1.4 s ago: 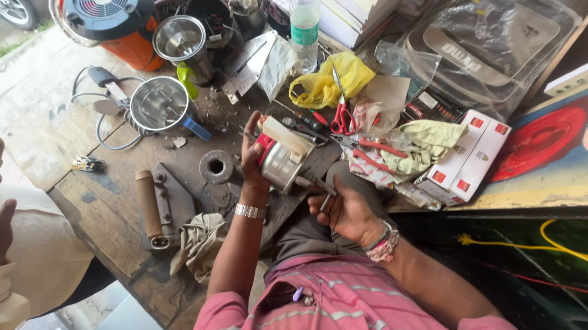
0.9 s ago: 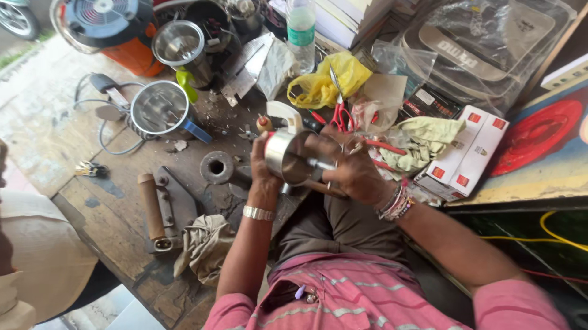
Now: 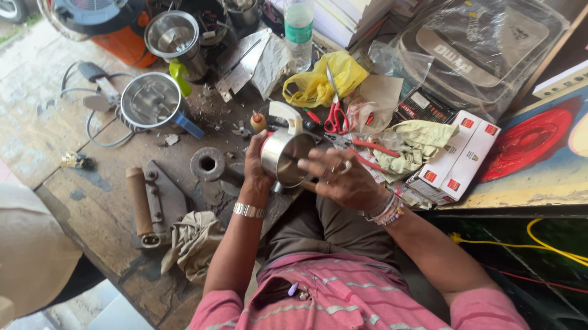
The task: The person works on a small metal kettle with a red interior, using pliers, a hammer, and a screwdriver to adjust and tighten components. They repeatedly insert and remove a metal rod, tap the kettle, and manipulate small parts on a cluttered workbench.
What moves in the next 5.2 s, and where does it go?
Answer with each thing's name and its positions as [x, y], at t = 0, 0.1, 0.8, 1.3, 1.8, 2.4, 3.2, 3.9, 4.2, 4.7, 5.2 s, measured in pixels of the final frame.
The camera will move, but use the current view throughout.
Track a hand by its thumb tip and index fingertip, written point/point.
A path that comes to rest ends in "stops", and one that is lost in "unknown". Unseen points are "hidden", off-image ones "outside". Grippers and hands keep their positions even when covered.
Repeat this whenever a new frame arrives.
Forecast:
small steel jar with red base and white handle: [287, 156] [284, 153] [286, 161] [280, 144] [271, 160] [283, 185] [317, 206] [286, 152] [289, 146] stops
metal T-handle socket wrench: [329, 168] [317, 164] [322, 181] [348, 169] [327, 133] [313, 114] stops
small metal mixer blade: hidden hidden hidden hidden hidden hidden [255, 202] [261, 174] [255, 176] [272, 173] [271, 174]
small oil bottle with red nozzle: [258, 123] [258, 123] [258, 123] [258, 123] [258, 123] [258, 123] [258, 123] [258, 123] [249, 116] [232, 119] [232, 119]
left hand: [262, 126]/[276, 126] [257, 128]/[272, 127] [258, 134]/[262, 122] [251, 122]/[264, 117] [238, 155]/[252, 149] [257, 172]/[277, 167] [259, 201]/[253, 200] [264, 177]/[262, 170] [258, 180]/[255, 173] [268, 178]/[270, 171] [264, 179]/[270, 175]
right hand: [318, 182]/[305, 178] [316, 178]/[320, 162] [318, 188]/[311, 172] [387, 192]/[366, 188] [356, 140]/[348, 138] [322, 147]/[318, 137] [340, 179]/[316, 181] [312, 144]/[312, 141] [311, 148]/[309, 144] [312, 149]/[311, 140] [308, 154]/[307, 146]

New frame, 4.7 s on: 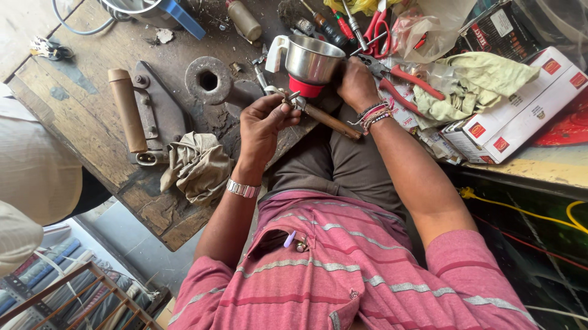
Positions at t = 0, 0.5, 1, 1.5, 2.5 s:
small metal mixer blade: [288, 99] [286, 100] [287, 98] [276, 116] [287, 83]
small oil bottle with red nozzle: [243, 20] [243, 20] [243, 20] [243, 20] outside
left hand: [283, 105]/[286, 96] [278, 105]/[285, 100] [281, 104]/[284, 96] [275, 121]/[277, 114] [285, 92]/[283, 84]
right hand: [339, 73]/[341, 61] [333, 79]/[335, 68] [314, 85]/[329, 76] [335, 85]/[331, 63] outside

